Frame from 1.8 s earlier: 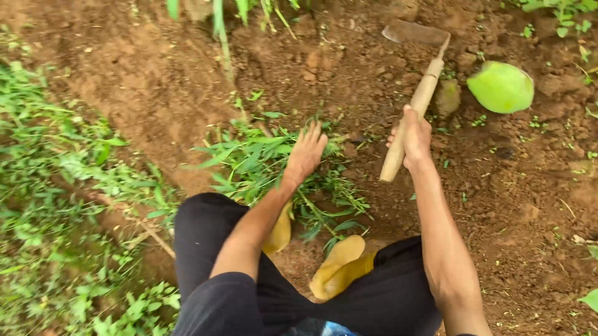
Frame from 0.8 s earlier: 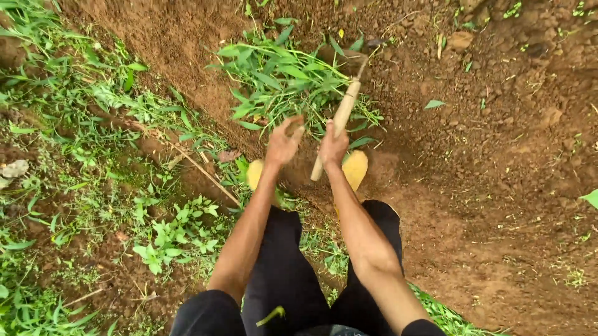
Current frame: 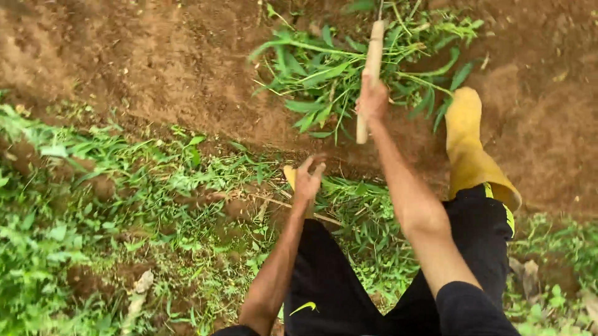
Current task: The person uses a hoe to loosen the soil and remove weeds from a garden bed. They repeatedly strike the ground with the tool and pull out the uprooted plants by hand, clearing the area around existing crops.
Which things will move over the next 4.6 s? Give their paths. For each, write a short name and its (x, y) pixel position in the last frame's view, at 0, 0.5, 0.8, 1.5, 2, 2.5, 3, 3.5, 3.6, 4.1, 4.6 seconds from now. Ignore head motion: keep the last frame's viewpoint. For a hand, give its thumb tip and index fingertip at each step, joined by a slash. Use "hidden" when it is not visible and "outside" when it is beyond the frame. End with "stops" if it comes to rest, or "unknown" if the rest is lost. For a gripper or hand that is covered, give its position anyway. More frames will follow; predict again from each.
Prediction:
hand hoe with wooden handle: (374, 56) (409, 55) (378, 108) (433, 91) (376, 169) (402, 96) (369, 177) (422, 162) (454, 128) (370, 194) (359, 112)
bunch of uprooted green weeds: (350, 67) (360, 78) (342, 107) (333, 157) (334, 165) (349, 188) (332, 192) (326, 184) (330, 182) (321, 182) (310, 198)
left hand: (325, 165)/(327, 154) (365, 51)/(352, 11) (353, 90)/(342, 64) (333, 150)/(325, 124) (322, 159)/(314, 140) (337, 182)/(327, 164) (335, 151)/(333, 140) (343, 139)/(329, 112) (345, 149)/(333, 128) (312, 199)/(304, 191) (312, 147)/(306, 136)
right hand: (367, 75)/(363, 86) (394, 76)/(384, 86) (371, 123)/(364, 130) (416, 106)/(404, 112) (368, 179)/(359, 187) (391, 112)/(388, 119) (361, 187)/(358, 191) (406, 173)/(397, 175) (440, 135)/(429, 136) (365, 205)/(357, 209) (350, 131)/(352, 127)

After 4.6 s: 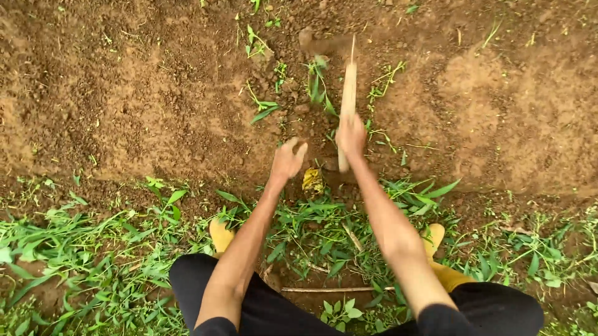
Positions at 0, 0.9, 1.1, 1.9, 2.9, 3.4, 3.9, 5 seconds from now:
hand hoe with wooden handle: (349, 93) (360, 224) (408, 127) (359, 201) (303, 76) (309, 107) (282, 51) (334, 86)
left hand: (306, 143)/(298, 139) (321, 156)/(317, 143) (333, 167)/(323, 151) (307, 159)/(302, 144) (241, 176)/(245, 169) (284, 168)/(288, 162) (272, 171)/(277, 167) (305, 178)/(305, 175)
right hand: (345, 116)/(346, 118) (358, 238)/(352, 248) (401, 147)/(390, 155) (357, 218)/(352, 227) (301, 94)/(297, 103) (309, 123)/(303, 134) (279, 67)/(279, 73) (333, 102)/(327, 112)

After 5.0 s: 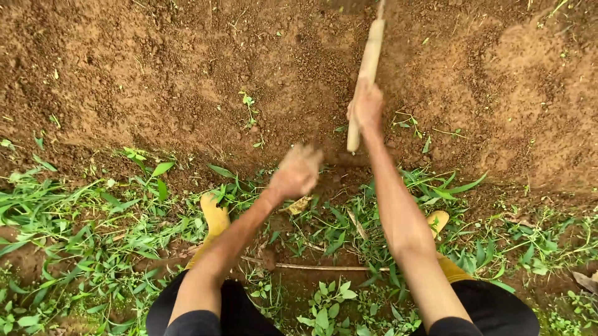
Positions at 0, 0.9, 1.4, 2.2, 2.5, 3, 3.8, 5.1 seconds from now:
hand hoe with wooden handle: (370, 58) (398, 66) (385, 182) outside outside outside outside (417, 69)
left hand: (320, 172)/(320, 167) (326, 224)/(313, 208) (362, 206)/(356, 183) (372, 239)/(365, 238) (473, 191)/(463, 172) outside outside outside
right hand: (366, 79)/(356, 91) (387, 89)/(373, 98) (383, 200)/(371, 211) outside/(582, 229) outside outside outside (414, 90)/(403, 102)

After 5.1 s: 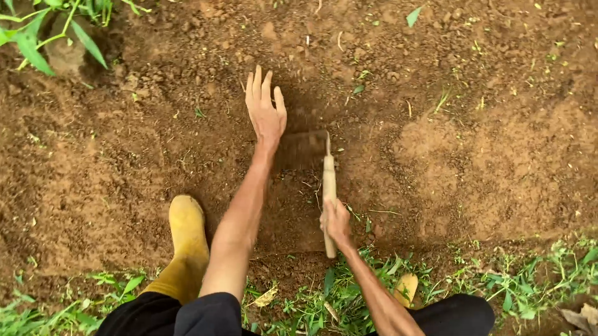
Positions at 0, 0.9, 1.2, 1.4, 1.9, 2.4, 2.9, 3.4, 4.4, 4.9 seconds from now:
hand hoe with wooden handle: (329, 183) (389, 130) (370, 149) (384, 150) (393, 141) (366, 252) (342, 167) (332, 335) (360, 290) (378, 325)
left hand: (274, 87)/(270, 71) (326, 202)/(323, 189) (305, 161)/(299, 147) (320, 189)/(314, 174) (335, 210)/(324, 194) (345, 272)/(338, 258) (320, 293)/(319, 283) (293, 292)/(290, 287) (336, 264)/(328, 248) outside
right hand: (329, 200)/(324, 210) (385, 154)/(376, 161) (369, 169)/(362, 175) (382, 174)/(374, 178) (389, 163)/(378, 167) (370, 267)/(372, 277) (335, 182)/(336, 191) outside (357, 305)/(353, 318) outside

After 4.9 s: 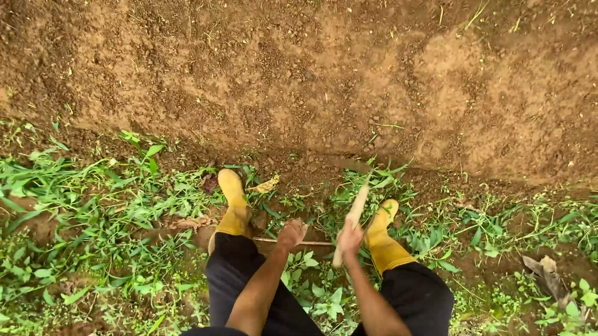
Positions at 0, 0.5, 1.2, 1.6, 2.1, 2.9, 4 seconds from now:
hand hoe with wooden handle: (357, 207) (358, 195) (325, 117) (316, 232) (284, 150) outside outside
left hand: (312, 223)/(299, 229) (317, 209)/(311, 207) (301, 197)/(300, 199) (286, 202)/(284, 207) (229, 199)/(230, 190) (128, 155)/(132, 145) outside
right hand: (347, 218)/(346, 223) (353, 204)/(346, 215) (317, 131)/(315, 143) (310, 238)/(313, 246) (270, 162)/(272, 173) outside outside

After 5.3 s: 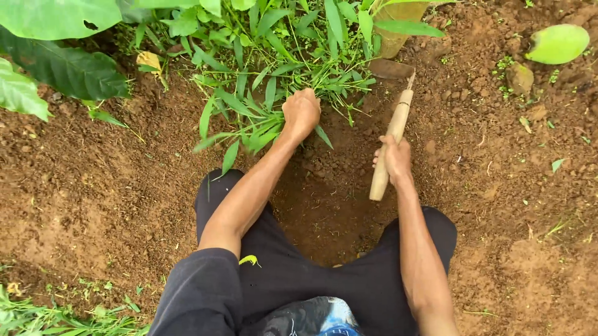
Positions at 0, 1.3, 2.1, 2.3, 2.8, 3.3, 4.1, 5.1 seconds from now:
hand hoe with wooden handle: (397, 123) (429, 127) (409, 113) (429, 121) (380, 118) (367, 129) (370, 130) (381, 114)
clump of long-leaved grassy weeds: (280, 89) (276, 78) (283, 81) (281, 80) (282, 82) (284, 83) (274, 91) (292, 92)
left hand: (319, 106)/(313, 111) (314, 103)/(310, 105) (309, 96)/(308, 96) (316, 102)/(311, 99) (315, 103)/(311, 100) (313, 101)/(310, 101) (305, 86)/(298, 75) (319, 89)/(316, 90)
right hand: (382, 136)/(384, 139) (389, 144)/(402, 131) (389, 141)/(395, 135) (388, 134)/(397, 124) (365, 134)/(363, 135) (353, 147)/(354, 148) (356, 150)/(357, 151) (367, 134)/(374, 127)

